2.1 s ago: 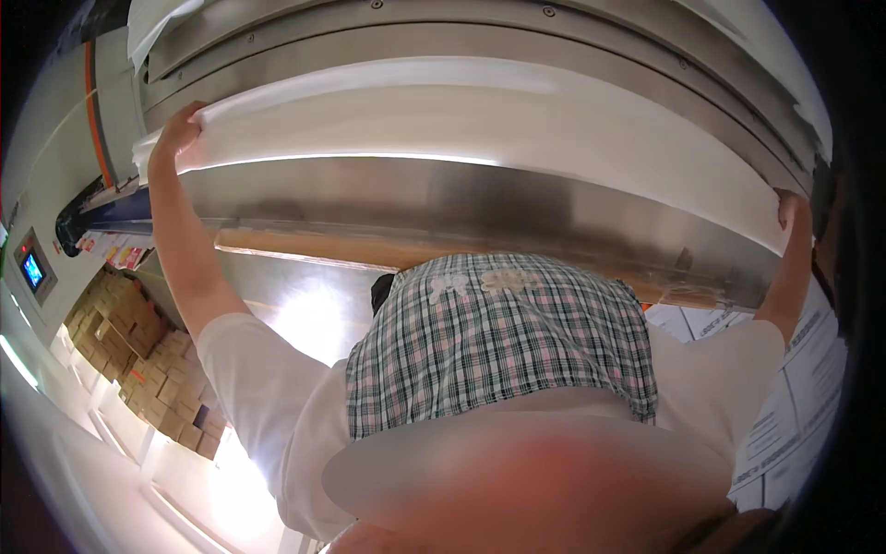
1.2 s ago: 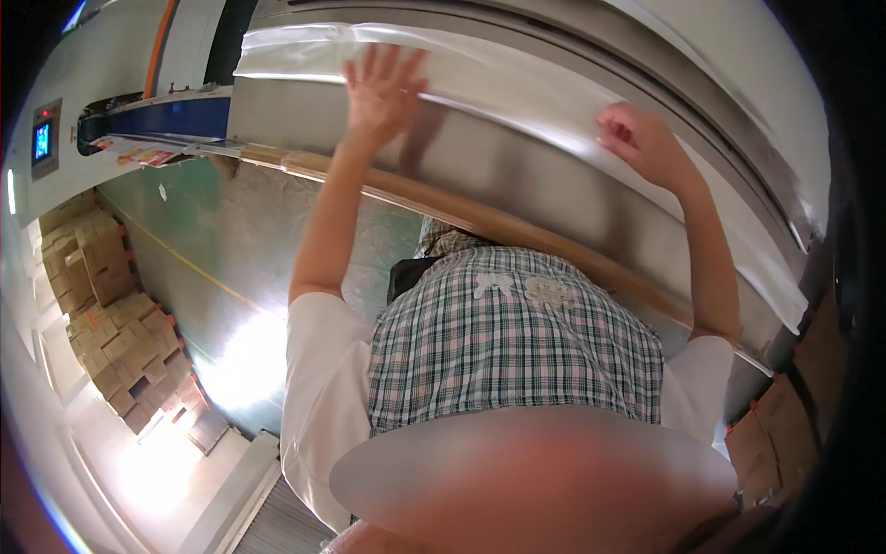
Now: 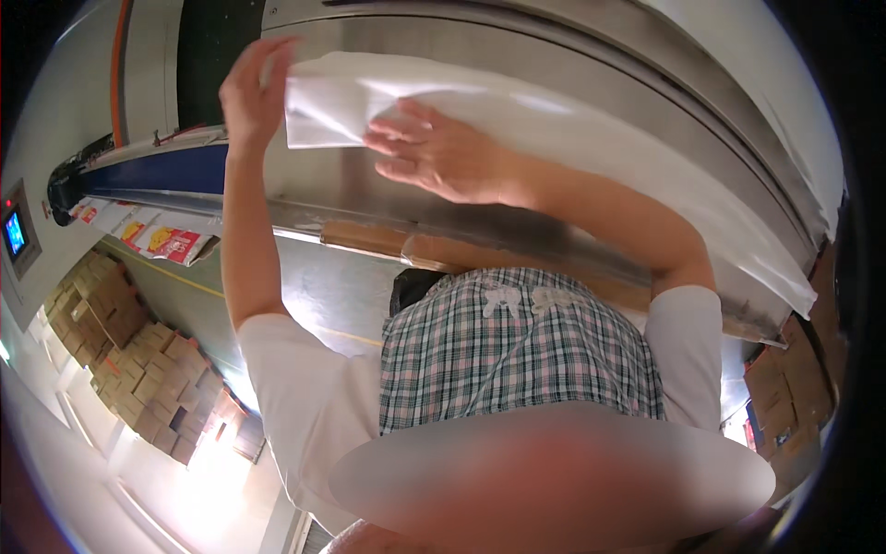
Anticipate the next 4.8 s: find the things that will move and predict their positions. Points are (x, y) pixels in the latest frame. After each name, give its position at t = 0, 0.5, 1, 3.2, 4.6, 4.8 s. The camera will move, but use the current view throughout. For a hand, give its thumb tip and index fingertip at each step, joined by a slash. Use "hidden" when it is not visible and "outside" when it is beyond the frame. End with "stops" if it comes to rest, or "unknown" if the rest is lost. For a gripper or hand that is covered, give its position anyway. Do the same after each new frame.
long white tissue stack: (574, 141) (564, 150) (573, 160) (643, 197) (71, 251) (71, 251)
left hand: (285, 54)/(293, 43) (307, 40)/(327, 47) (237, 162)/(235, 143) (489, 195)/(459, 162) (521, 226)/(511, 209) (485, 194)/(475, 179)
right hand: (407, 167)/(382, 160) (401, 173)/(373, 160) (669, 236)/(670, 213) (772, 260)/(772, 242) (608, 65)/(599, 67) (682, 68)/(666, 68)

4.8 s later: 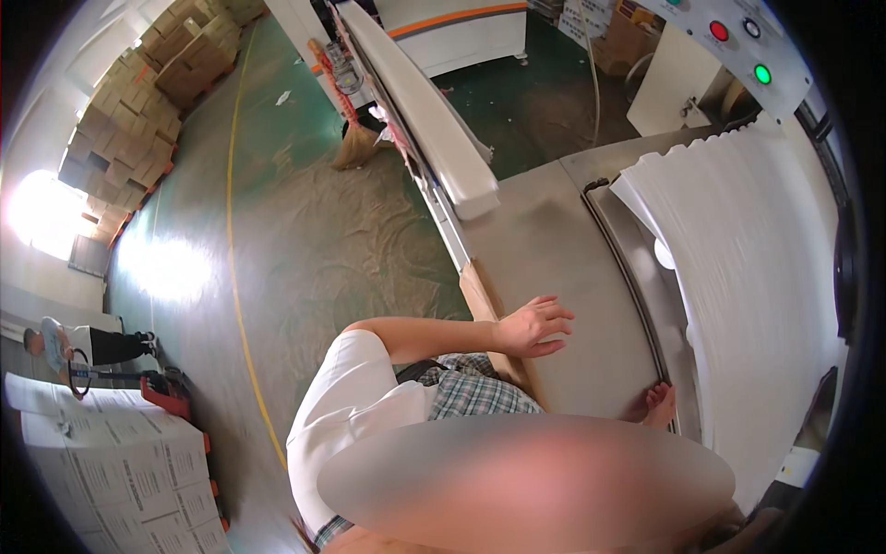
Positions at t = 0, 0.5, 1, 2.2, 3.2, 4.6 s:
long white tissue stack: hidden hidden hidden (687, 327) (693, 336) (689, 434)
left hand: (560, 345)/(566, 333) (570, 326)/(574, 318) (617, 213)/(619, 204) (652, 191)/(642, 184) (650, 272)/(682, 249) (612, 198)/(636, 184)
right hand: (673, 386)/(663, 384) (669, 391)/(658, 390) (668, 393)/(657, 390) (659, 405)/(647, 403) (710, 355)/(708, 362) (684, 545)/(703, 539)

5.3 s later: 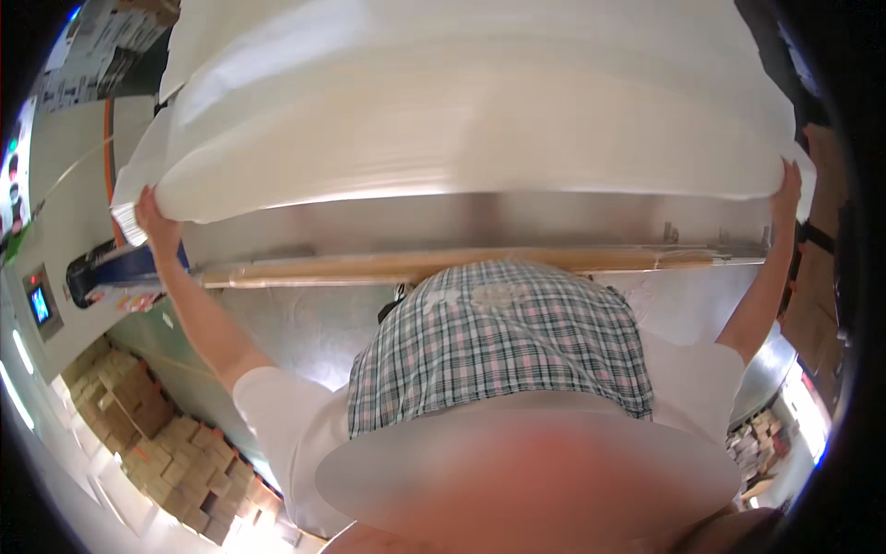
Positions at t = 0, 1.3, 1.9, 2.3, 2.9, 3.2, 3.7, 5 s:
long white tissue stack: (478, 132) (463, 193) (379, 190) (300, 205) (285, 180) (273, 172) (270, 183) (266, 182)
left hand: (174, 202)/(155, 184) (227, 215)/(242, 191) (242, 224)/(249, 196) (235, 230)/(246, 199) (233, 186)/(254, 173) (219, 162)/(225, 148) (263, 232)/(255, 209) (240, 221)/(235, 202)
right hand: (774, 173)/(783, 153) (753, 192)/(738, 171) (331, 139)/(332, 129) (188, 196)/(199, 191) (170, 174)/(181, 165) (271, 181)/(264, 165) (220, 182)/(214, 180) (224, 199)/(227, 187)

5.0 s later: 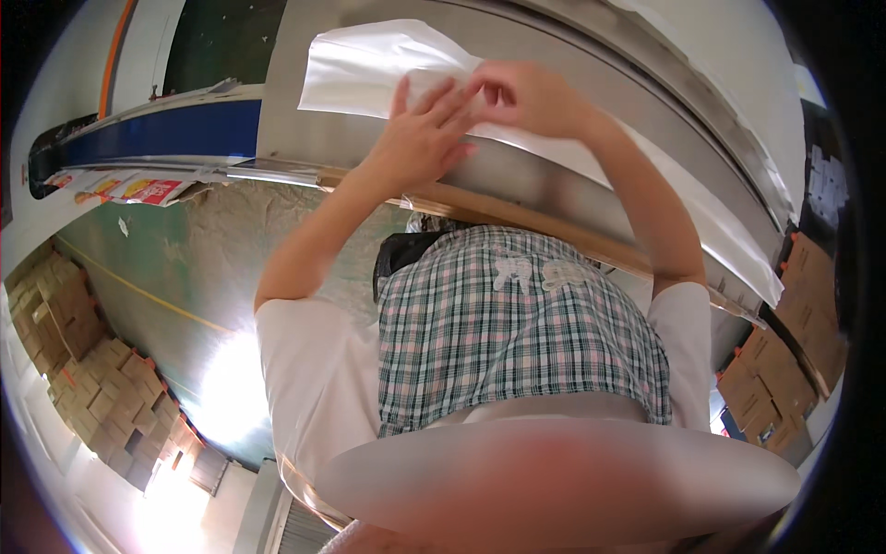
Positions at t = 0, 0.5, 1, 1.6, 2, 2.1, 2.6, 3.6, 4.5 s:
long white tissue stack: (581, 141) (569, 129) (565, 132) (566, 123) (563, 120) (560, 120) (571, 132) (641, 175) (630, 171)
left hand: (468, 147)/(476, 119) (405, 106)/(411, 77) (298, 78)/(300, 69) (294, 67)/(279, 41) (300, 78)/(283, 55) (301, 88)/(286, 65) (418, 48)/(404, 43) (536, 114)/(509, 91) (530, 112)/(498, 106)
right hand: (481, 110)/(478, 95) (434, 32)/(435, 23) (409, 145)/(366, 127) (570, 154)/(568, 145) (573, 159)/(571, 153) (571, 164)/(568, 159) (593, 164)/(593, 146) (761, 259)/(764, 254) (756, 219)/(751, 215)

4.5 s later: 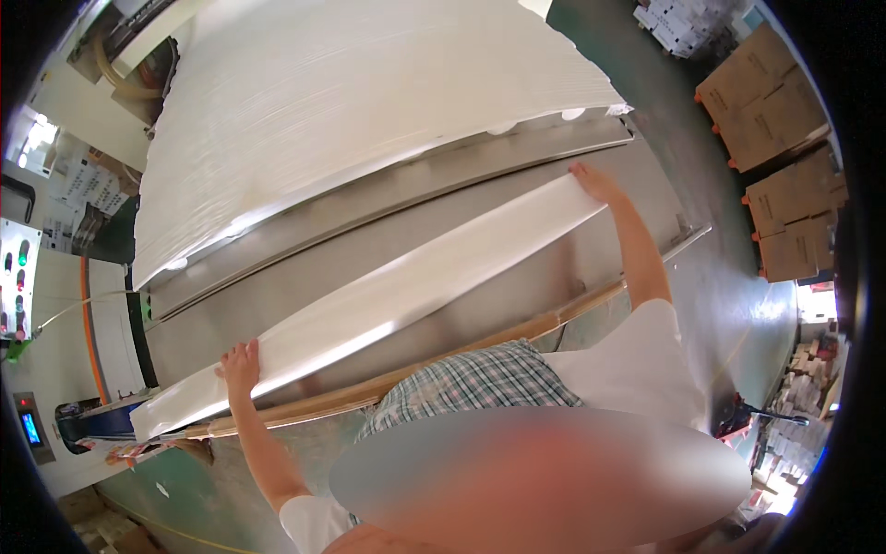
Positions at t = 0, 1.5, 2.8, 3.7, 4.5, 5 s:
long white tissue stack: (395, 295) (186, 391) (85, 397) (85, 397) hidden hidden
long white tissue stack: hidden hidden hidden (218, 218) (292, 193) (340, 172)
left hand: (252, 345)/(245, 351) (263, 379)/(248, 369) (139, 256)/(143, 255) (200, 264)/(184, 229) (196, 268)/(182, 233) (180, 288)/(171, 245)
right hand: (573, 166)/(574, 167) (270, 350)/(271, 336) (339, 214)/(338, 231) (220, 244)/(226, 242) (319, 163)/(335, 152) (505, 145)/(480, 110)

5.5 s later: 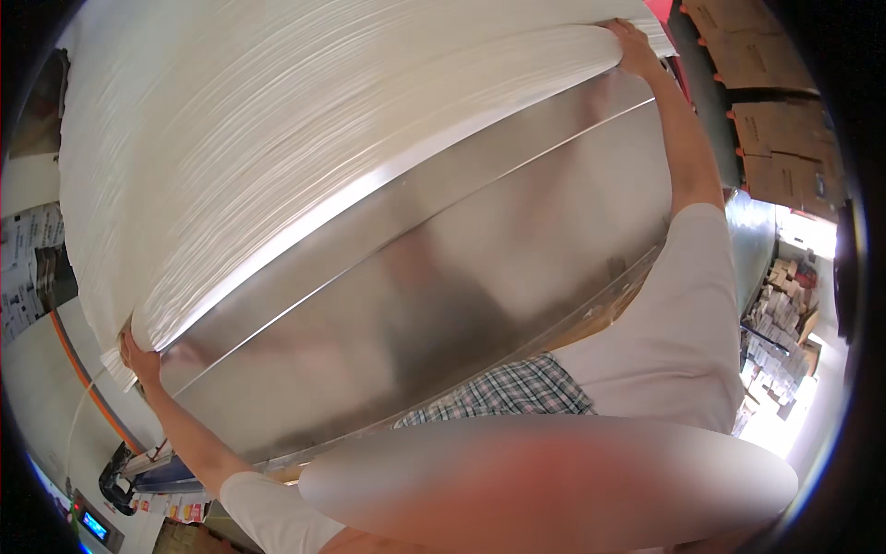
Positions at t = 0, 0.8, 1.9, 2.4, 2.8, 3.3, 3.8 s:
long white tissue stack: (353, 152) (369, 321) (369, 302) (355, 274) (312, 370) (267, 374) (235, 431)
left hand: (150, 342)/(127, 323) (161, 428)/(137, 424) (192, 399)/(194, 379) (324, 400)/(313, 389) (284, 399)/(265, 386) (185, 431)/(169, 432) (173, 445)/(165, 442)
right hand: (621, 57)/(601, 22) (693, 120)/(699, 94) (639, 117)/(628, 114) (468, 164)/(461, 163) (342, 378)/(326, 360) (234, 414)/(223, 393) (227, 433)/(220, 441)

